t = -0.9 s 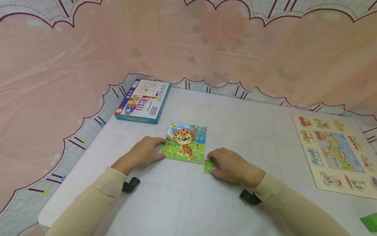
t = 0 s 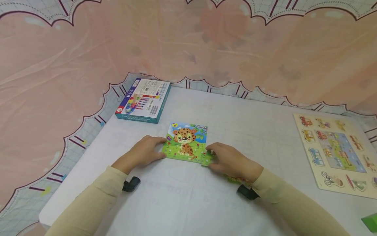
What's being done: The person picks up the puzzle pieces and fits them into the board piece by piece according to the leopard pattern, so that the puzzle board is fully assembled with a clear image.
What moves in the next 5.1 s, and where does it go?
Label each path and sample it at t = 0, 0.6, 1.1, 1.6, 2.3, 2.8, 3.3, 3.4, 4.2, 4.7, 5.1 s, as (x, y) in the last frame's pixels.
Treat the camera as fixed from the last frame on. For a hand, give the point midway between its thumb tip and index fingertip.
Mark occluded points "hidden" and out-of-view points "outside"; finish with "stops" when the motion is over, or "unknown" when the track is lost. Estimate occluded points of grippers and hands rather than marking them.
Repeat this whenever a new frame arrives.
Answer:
green grass puzzle piece: (207, 159) (194, 152) (188, 150) (182, 151) (176, 150) (172, 150) stops
right hand: (204, 157) (191, 149) (185, 148) (179, 147) (174, 147) (170, 147) (167, 146) (167, 146) (169, 146) (169, 146) (180, 142)

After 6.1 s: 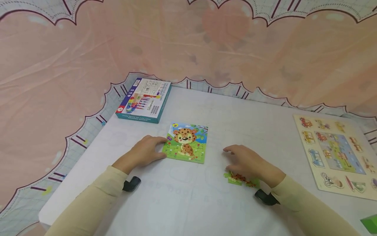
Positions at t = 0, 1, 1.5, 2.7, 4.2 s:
leopard body puzzle piece: (235, 178) (234, 175) (232, 170) (226, 164) (199, 151)
right hand: (221, 158) (230, 170) (229, 168) (224, 163) (196, 151)

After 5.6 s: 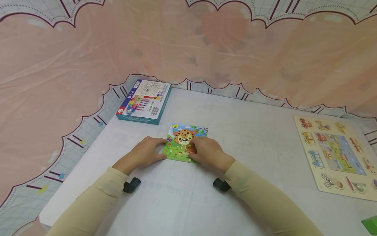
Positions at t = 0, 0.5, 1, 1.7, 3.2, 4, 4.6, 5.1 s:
right hand: (186, 150) (184, 151) (182, 150) (183, 150) (181, 152) (185, 148) (208, 154) (227, 164)

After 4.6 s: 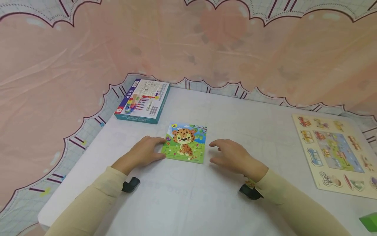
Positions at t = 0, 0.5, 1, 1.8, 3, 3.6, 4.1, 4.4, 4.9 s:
leopard puzzle board: (184, 142) (184, 142) (184, 142) (184, 142) (186, 143) (188, 142) (190, 141) stops
green puzzle piece with leopard tail: (250, 183) (250, 183) (250, 183) hidden (249, 173) (249, 172) (243, 167) (236, 158) (220, 149)
left hand: (162, 149) (162, 149) (162, 149) (162, 148) (164, 149) (167, 147) (168, 146) stops
right hand: (207, 153) (226, 163) (238, 171) unknown

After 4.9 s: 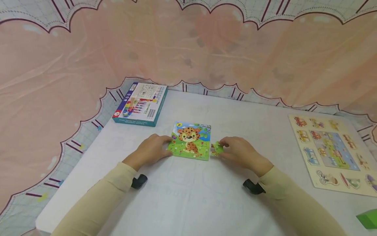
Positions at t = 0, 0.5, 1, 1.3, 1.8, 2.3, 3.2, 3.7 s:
green puzzle piece with leopard tail: (217, 149) (207, 148) (203, 148) stops
right hand: (216, 150) (205, 149) (200, 149) (199, 149) stops

